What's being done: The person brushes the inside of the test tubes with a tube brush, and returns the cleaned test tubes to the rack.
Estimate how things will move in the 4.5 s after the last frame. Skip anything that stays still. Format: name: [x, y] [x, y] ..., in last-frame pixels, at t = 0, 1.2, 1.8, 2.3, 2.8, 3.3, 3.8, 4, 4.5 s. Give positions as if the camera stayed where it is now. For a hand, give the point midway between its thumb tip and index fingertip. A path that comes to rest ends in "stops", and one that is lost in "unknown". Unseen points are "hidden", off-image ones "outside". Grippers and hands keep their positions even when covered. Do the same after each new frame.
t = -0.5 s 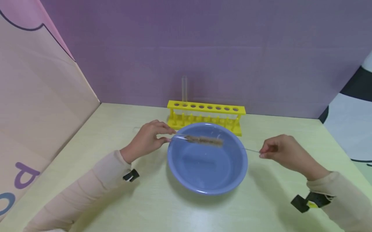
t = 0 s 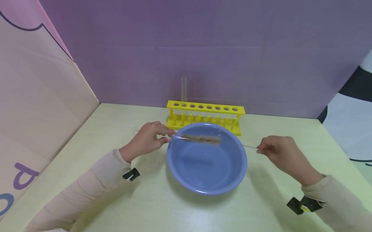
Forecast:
clear glass test tube: [167, 135] [171, 139] [173, 141] [174, 142] [176, 142] [179, 143] [181, 142] stops
wire tube brush with brown bristles: [217, 140] [211, 143] [206, 144] [204, 145] [201, 146] [199, 146] [198, 144] [198, 143] [195, 143]
left hand: [174, 137] [177, 142] [177, 144] [176, 146] [181, 146] [185, 146] [189, 144] stops
right hand: [259, 153] [255, 148] [251, 148] [248, 150] [245, 152] [243, 153] [240, 154] [240, 154] [237, 154]

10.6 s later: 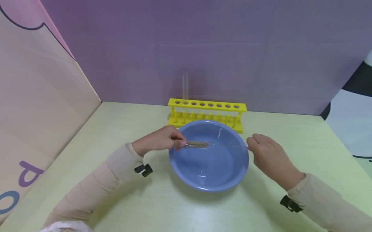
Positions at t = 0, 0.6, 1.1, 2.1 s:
wire tube brush with brown bristles: [205, 145] [209, 145] [210, 146] [218, 146]
right hand: [252, 151] [253, 150] [257, 151] [264, 154]

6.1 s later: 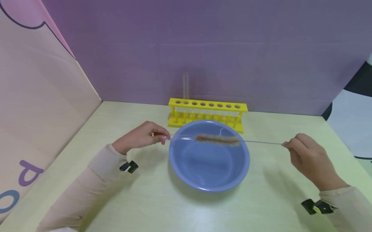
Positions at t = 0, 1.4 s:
right hand: [289, 147] [280, 148]

